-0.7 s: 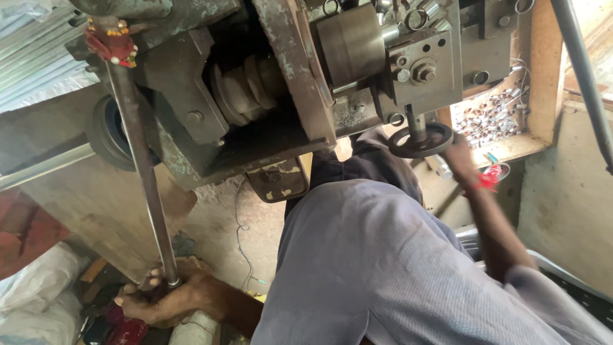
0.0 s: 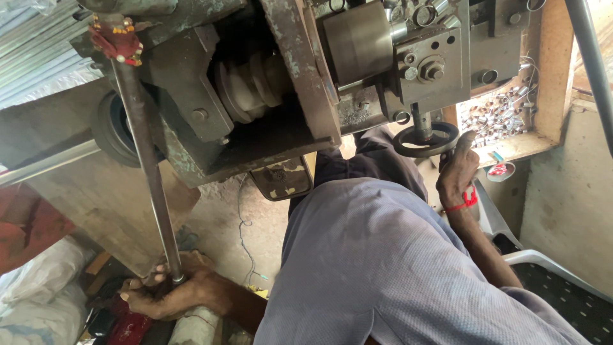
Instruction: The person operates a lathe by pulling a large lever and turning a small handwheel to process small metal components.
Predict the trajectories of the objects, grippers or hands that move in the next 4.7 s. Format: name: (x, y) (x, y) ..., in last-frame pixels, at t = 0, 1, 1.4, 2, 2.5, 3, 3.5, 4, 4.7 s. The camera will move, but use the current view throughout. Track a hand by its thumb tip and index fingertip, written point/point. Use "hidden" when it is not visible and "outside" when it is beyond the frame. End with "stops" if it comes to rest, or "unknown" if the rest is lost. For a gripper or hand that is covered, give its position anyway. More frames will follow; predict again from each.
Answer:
left hand: (124, 298)/(134, 279) (157, 270)/(135, 291) (167, 270)/(133, 298) (123, 301)/(131, 278) (126, 298)/(137, 280) (127, 299)/(139, 283) (125, 301)/(139, 284) (164, 267)/(134, 292) (125, 297)/(134, 280)
right hand: (477, 134)/(446, 161) (426, 162)/(418, 163) (415, 147)/(410, 140) (416, 155)/(409, 164) (476, 135)/(445, 160) (460, 137)/(440, 166) (432, 165)/(422, 165) (397, 151)/(395, 151) (462, 138)/(432, 153)

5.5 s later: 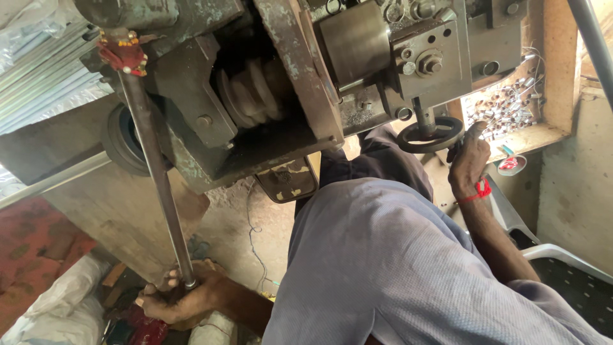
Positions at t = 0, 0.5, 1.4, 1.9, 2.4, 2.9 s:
left hand: (146, 303)/(144, 287) (161, 276)/(137, 294) (165, 268)/(135, 297) (138, 302)/(147, 281) (136, 302)/(144, 284) (132, 302)/(143, 285)
right hand: (484, 124)/(453, 153) (451, 153)/(442, 155) (405, 148)/(405, 149) (475, 131)/(443, 158) (486, 123)/(456, 153) (444, 135)/(444, 143)

